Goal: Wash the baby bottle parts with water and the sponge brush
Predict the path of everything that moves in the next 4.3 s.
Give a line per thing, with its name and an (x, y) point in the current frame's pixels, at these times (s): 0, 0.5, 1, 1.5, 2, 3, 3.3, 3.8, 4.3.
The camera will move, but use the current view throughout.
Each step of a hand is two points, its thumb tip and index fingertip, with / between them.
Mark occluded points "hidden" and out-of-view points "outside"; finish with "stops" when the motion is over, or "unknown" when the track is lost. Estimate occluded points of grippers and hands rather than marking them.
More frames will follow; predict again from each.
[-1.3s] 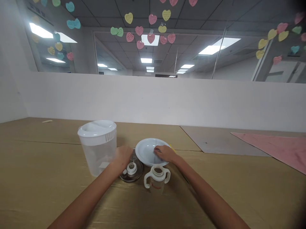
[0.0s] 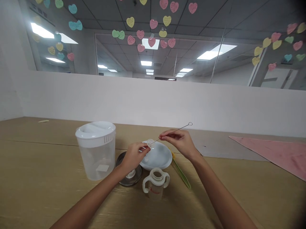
thin wire straw brush: (171, 133) (167, 137) (167, 138) (161, 143) (160, 143) (158, 143) (177, 137) (184, 130) (161, 147)
clear silicone bottle nipple: (148, 147) (148, 149) (150, 148) (152, 150) (154, 148) (156, 144) (160, 144) hidden hidden
left hand: (150, 149)/(152, 150) (146, 151)/(149, 156) (150, 149)/(152, 155) (154, 151)/(155, 156) (157, 149)/(160, 153) (155, 149)/(157, 149) (157, 149)/(159, 150) (147, 152)/(149, 153) (149, 149)/(152, 154)
right hand: (163, 138)/(162, 137) (160, 142)/(158, 142) (160, 143)/(157, 143) (160, 141)/(156, 145) (156, 142)/(154, 151) (161, 137)/(162, 142) (187, 126)/(189, 136) (200, 123)/(198, 130) (164, 144)/(165, 149)

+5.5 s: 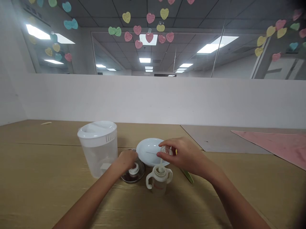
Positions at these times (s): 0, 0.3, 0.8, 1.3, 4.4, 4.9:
clear silicone bottle nipple: (165, 151) (160, 164) (160, 148) (161, 148) (160, 147) (157, 148)
white bottle collar ring: (134, 169) (139, 156) (161, 148) (161, 148) (161, 151) (159, 151)
left hand: (133, 166)/(136, 164) (135, 153)/(133, 157) (154, 151)/(156, 152) (156, 153)/(161, 152) unknown
right hand: (160, 154)/(159, 149) (157, 168)/(156, 161) (158, 153)/(155, 147) (157, 151)/(157, 147) (156, 155)/(155, 147) (154, 156)/(155, 147)

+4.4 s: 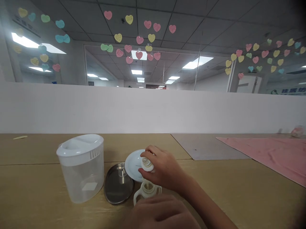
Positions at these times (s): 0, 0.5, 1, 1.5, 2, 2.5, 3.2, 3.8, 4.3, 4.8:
clear silicone bottle nipple: (146, 161) (144, 162) (148, 159) (145, 173) (143, 177) (148, 178) (145, 175) (147, 177) (147, 178) (147, 180)
white bottle collar ring: (147, 165) (145, 165) (149, 163) (146, 178) (144, 184) (147, 187) stops
baby bottle with white handles: (148, 191) (148, 191) (148, 191) (147, 199) (146, 203) (147, 200) stops
right hand: (142, 170)/(141, 161) (139, 171)/(141, 161) (142, 173)/(143, 160) (146, 189)/(141, 176) (144, 190)/(140, 176) (146, 185)/(149, 182) (145, 176)/(149, 174) (141, 182)/(149, 177) (137, 179)/(145, 179) (137, 174)/(156, 177)

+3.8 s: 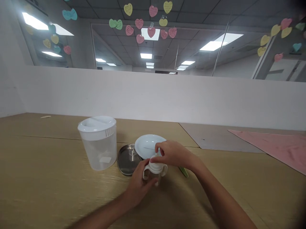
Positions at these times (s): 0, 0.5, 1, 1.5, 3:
left hand: (156, 178)/(152, 160) (156, 178)/(150, 158) (156, 177)/(152, 161) (155, 178)/(147, 156) (133, 156)/(132, 144)
right hand: (152, 160)/(159, 157) (148, 157)/(155, 158) (149, 153)/(165, 157) (156, 155)/(159, 157) (149, 150)/(157, 154)

